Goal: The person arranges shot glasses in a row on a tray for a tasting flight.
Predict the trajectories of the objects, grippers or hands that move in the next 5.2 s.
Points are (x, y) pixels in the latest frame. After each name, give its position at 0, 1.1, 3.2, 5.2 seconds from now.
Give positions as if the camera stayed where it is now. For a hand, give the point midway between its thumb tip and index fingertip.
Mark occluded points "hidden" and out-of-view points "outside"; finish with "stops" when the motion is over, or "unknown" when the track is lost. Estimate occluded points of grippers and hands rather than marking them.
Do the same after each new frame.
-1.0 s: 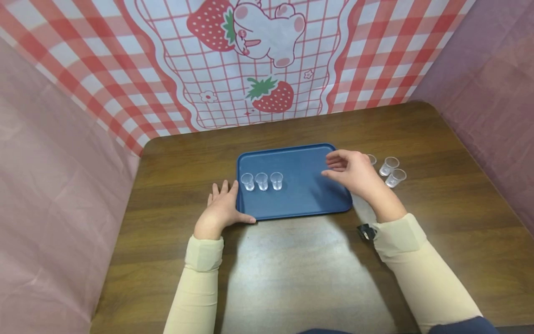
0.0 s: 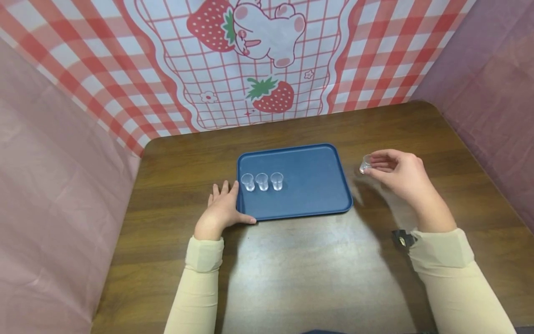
clear shot glass: (395, 179) (395, 179) (391, 178) (343, 172)
right hand: (370, 165) (398, 167) (395, 176) (347, 172)

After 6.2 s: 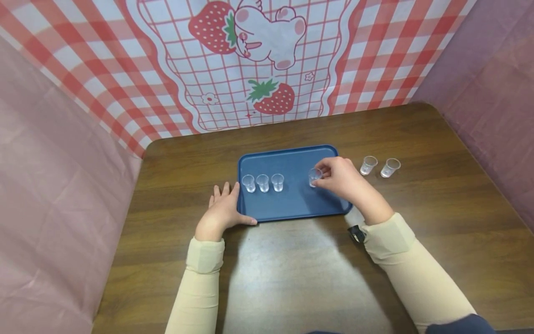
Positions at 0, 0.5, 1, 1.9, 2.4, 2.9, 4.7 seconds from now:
clear shot glass: (315, 177) (304, 181) (296, 181) stops
right hand: (318, 177) (307, 181) (299, 180) (297, 182) (301, 180) (313, 176) (382, 157)

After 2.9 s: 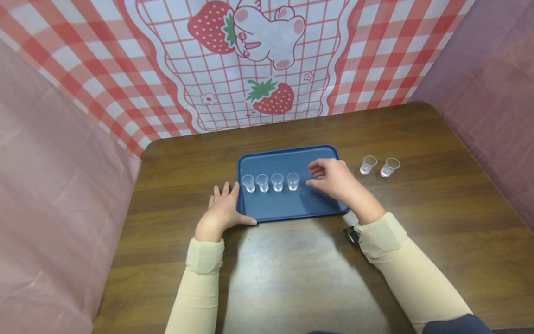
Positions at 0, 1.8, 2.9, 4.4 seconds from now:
right hand: (312, 175) (382, 156) (393, 164) (393, 162)

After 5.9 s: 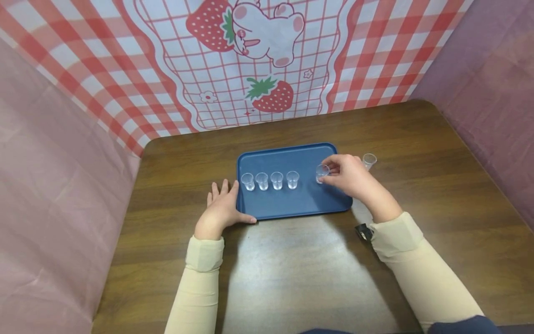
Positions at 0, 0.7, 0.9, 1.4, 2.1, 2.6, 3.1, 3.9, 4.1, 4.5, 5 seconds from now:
clear shot glass: (322, 173) (310, 177) stops
clear shot glass: (369, 161) (369, 161) (369, 161) (369, 161) (369, 161) (369, 161) (369, 161) (367, 163) (366, 163) (359, 163) (339, 171)
right hand: (325, 173) (312, 178) (312, 178) (314, 176) (336, 166) (361, 156) (372, 159) (369, 163) (368, 163) (362, 163) (342, 170)

